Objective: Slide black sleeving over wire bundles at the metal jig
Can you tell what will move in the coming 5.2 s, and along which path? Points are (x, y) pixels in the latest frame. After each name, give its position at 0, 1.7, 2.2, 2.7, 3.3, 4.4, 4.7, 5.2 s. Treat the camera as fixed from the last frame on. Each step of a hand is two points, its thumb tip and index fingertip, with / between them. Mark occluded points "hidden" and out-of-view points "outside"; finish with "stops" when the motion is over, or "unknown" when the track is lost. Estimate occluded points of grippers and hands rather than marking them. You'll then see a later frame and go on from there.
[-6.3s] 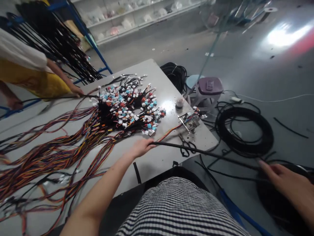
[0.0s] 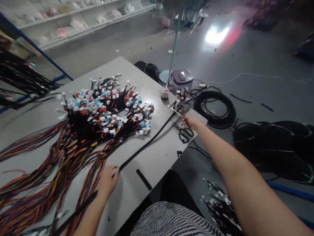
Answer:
multicolored wire harness with connectors: (173, 114) (177, 108) (176, 109) (177, 108) (171, 107) (167, 106) (169, 105) (175, 103)
black corrugated sleeving: (145, 146) (132, 147) (131, 149) (132, 146) (137, 141) (135, 146) (131, 154) (128, 154)
black-handled scissors: (184, 133) (184, 133) (184, 133) (184, 133) (181, 134) (179, 134) stops
thin metal rod: (177, 112) (152, 129) stops
left hand: (118, 170)/(117, 168) (173, 110)/(176, 117) (172, 114)/(172, 115) (175, 115)/(174, 114) (170, 113)/(168, 115) (168, 113)/(166, 114) (168, 113)/(168, 118) (174, 108)/(175, 108)

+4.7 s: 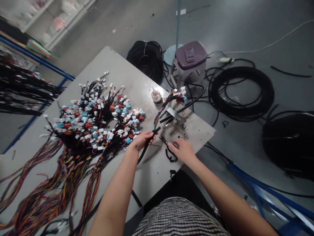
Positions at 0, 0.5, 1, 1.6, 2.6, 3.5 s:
multicolored wire harness with connectors: (158, 118) (163, 118) (175, 127) (177, 112) (171, 111) (170, 112)
black corrugated sleeving: (96, 207) (100, 197) (109, 184) (118, 176) (122, 167) (121, 166)
left hand: (155, 132)/(157, 135) (162, 126)/(165, 124) (170, 137)/(172, 126) (173, 126)/(173, 128) (168, 122)/(165, 125) (168, 123)/(169, 122)
right hand: (168, 144)/(171, 144) (167, 98)/(166, 99) (188, 106)/(186, 114) (176, 99)/(176, 106) (190, 106)/(186, 107) (179, 119)/(176, 119)

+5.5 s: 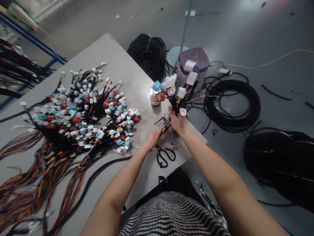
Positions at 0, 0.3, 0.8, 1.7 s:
multicolored wire harness with connectors: (167, 126) (169, 124) (169, 124) (159, 124)
left hand: (164, 128)/(161, 136) (167, 127)/(163, 134) (164, 128)/(160, 136) (156, 129)/(160, 138)
right hand: (170, 107)/(168, 114) (171, 109)/(171, 114) (174, 129)/(177, 125) unknown

